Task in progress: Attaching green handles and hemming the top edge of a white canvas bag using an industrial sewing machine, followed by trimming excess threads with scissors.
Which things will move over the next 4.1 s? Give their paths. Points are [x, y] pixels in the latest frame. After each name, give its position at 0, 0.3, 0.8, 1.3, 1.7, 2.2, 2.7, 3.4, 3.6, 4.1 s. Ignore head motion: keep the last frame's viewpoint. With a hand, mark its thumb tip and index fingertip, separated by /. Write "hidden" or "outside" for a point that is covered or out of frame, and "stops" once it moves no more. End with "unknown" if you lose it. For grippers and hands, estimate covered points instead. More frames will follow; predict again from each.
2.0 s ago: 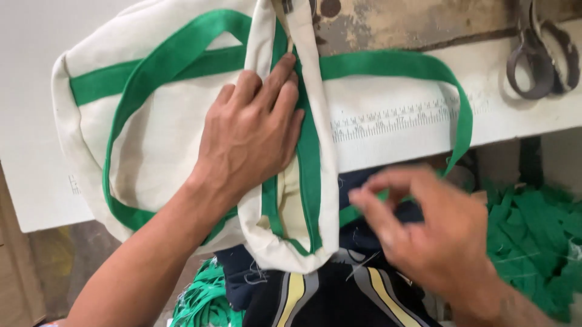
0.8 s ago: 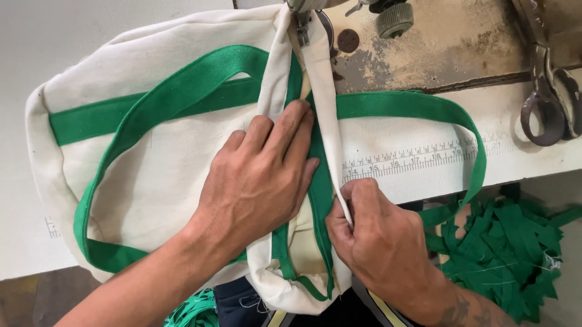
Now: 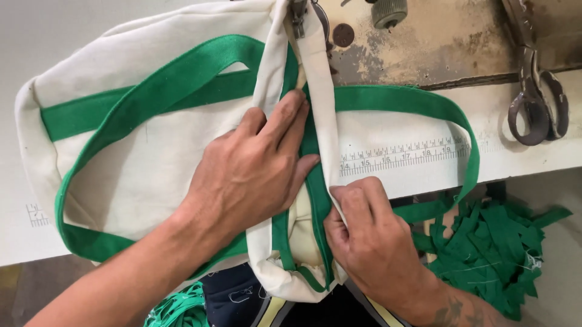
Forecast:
white canvas bag with green handles: [180, 150] [178, 150] [184, 148] [178, 148] [178, 147] [173, 143] [165, 135] [176, 144] [176, 146] [182, 149]
left hand: [318, 158]/[305, 100] [312, 147]/[308, 102] [317, 145]/[312, 102] [317, 163]/[300, 108] [314, 171]/[305, 112] [309, 163]/[302, 106] [301, 147]/[294, 79] [310, 144]/[297, 83] [309, 147]/[294, 91] [312, 160]/[310, 115]
right hand: [335, 201]/[332, 196] [322, 220]/[320, 197] [320, 151]/[318, 90] [315, 165]/[312, 93] [313, 166]/[311, 88] [315, 164]/[311, 83] [311, 141]/[307, 60] [333, 208]/[342, 205] [337, 212]/[341, 221] [336, 238]/[357, 212]

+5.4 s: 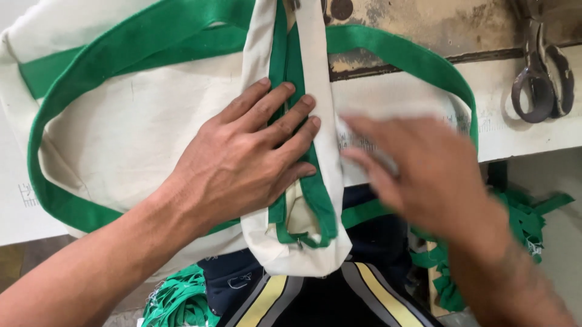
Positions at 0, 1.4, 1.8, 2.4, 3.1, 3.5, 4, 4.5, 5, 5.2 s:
white canvas bag with green handles: [168, 123] [167, 114] [154, 109] [146, 109] [189, 141] [172, 141] [170, 130] [163, 128] stops
left hand: [318, 170]/[316, 121] [299, 108]/[273, 55] [295, 106]/[278, 47] [296, 127]/[288, 59] [318, 202]/[324, 164] [283, 210]/[310, 182] [313, 158]/[317, 113] [309, 159]/[306, 114] [313, 161]/[308, 114] [317, 165]/[295, 104]
right hand: [342, 168]/[339, 133] [309, 124]/[295, 56] unknown

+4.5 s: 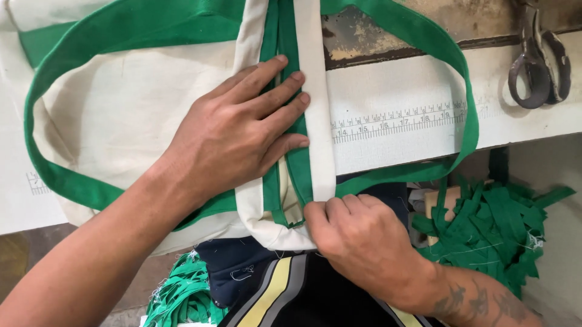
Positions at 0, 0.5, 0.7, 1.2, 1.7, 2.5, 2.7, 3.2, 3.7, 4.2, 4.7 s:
white canvas bag with green handles: [164, 109] [164, 115] [161, 111] [158, 117] [163, 117] [156, 55] [147, 61] [180, 123] [186, 122] [184, 116] [188, 113]
left hand: [309, 140]/[307, 95] [314, 142]/[308, 95] [318, 145]/[295, 85] [316, 146]/[302, 79] [315, 152]/[307, 93] [297, 78]/[300, 18] [299, 115]/[297, 57] [298, 229]/[295, 198] [311, 226]/[312, 198] [110, 204]/[148, 167] [249, 225]/[247, 183]
right hand: [324, 209]/[330, 228] [314, 133]/[309, 72] [311, 137]/[315, 59] [308, 135]/[310, 65] [307, 143]/[304, 82] [304, 71]/[295, 10] [304, 68]/[295, 6] [365, 155]/[378, 82] [325, 154]/[366, 146] [318, 220]/[313, 212] [272, 266]/[297, 253]

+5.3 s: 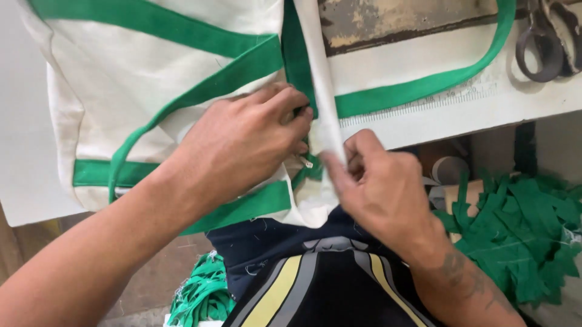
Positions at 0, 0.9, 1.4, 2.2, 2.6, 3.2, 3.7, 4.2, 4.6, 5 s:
white canvas bag with green handles: [182, 95] [179, 97] [185, 108] [181, 108] [179, 105] [180, 101] [181, 94] [179, 92] [173, 87] [170, 56]
left hand: [302, 152]/[302, 121] [296, 141]/[293, 126] [310, 155]/[312, 118] [307, 136]/[301, 122] [291, 146]/[312, 115] [290, 127]/[294, 105] [290, 91]/[280, 101] [300, 120]/[304, 100] [290, 126]/[308, 94] [289, 95]/[303, 64]
right hand: [321, 163]/[349, 164] [316, 180]/[314, 185] [324, 172]/[346, 147] [324, 182]/[330, 182] [318, 175]/[334, 161] [317, 144]/[310, 91] [322, 147]/[310, 95] [320, 150]/[306, 94] [320, 148]/[308, 89] [319, 120]/[303, 61]

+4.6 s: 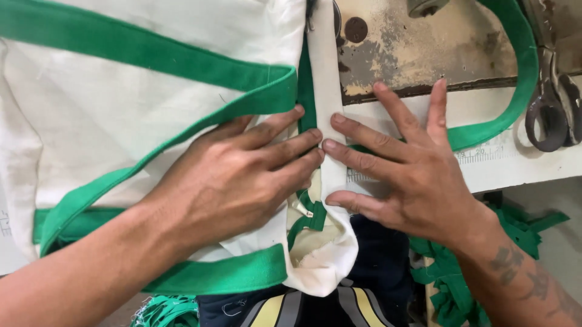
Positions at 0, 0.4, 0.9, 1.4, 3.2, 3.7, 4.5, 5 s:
white canvas bag with green handles: [164, 132] [162, 94] [147, 73] [158, 72] [135, 19] [135, 11] [158, 58] [149, 51]
left hand: [300, 183]/[322, 150] [301, 150]/[319, 116] [301, 110]/[289, 112] [301, 129]/[308, 107] [267, 68]/[300, 47] [268, 71]/[299, 52] [297, 181]/[282, 187] [39, 30]/[115, 58]
right hand: [328, 204]/[324, 145] [328, 172]/[320, 112] [326, 144]/[314, 82] [338, 127]/[342, 82] [544, 33]/[574, 0] outside [378, 176]/[392, 128] [315, 183]/[300, 163]

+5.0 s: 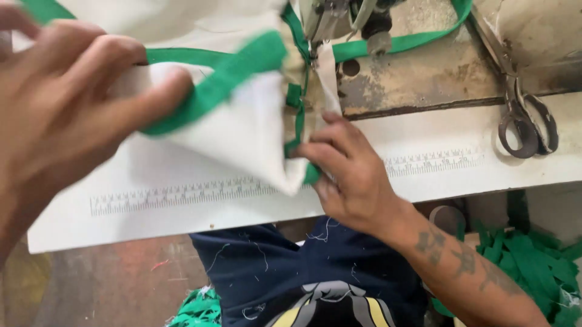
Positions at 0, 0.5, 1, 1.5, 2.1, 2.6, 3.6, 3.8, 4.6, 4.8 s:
left hand: [146, 63]/[186, 77] [311, 123]/[308, 111] [338, 153]/[307, 135] [252, 161]/[237, 159] [309, 116]/[306, 94] [303, 112]/[301, 106] [299, 106]/[313, 77] [306, 113]/[314, 80] [307, 126]/[307, 100] [304, 118]/[306, 93]
right hand: [313, 167]/[300, 150] [304, 209]/[295, 160] [286, 213]/[277, 167] [295, 212]/[279, 166] [303, 295]/[284, 268] [323, 112]/[347, 96] [333, 110]/[336, 77] [322, 126]/[320, 91] [320, 131]/[318, 92] [320, 128]/[318, 85]

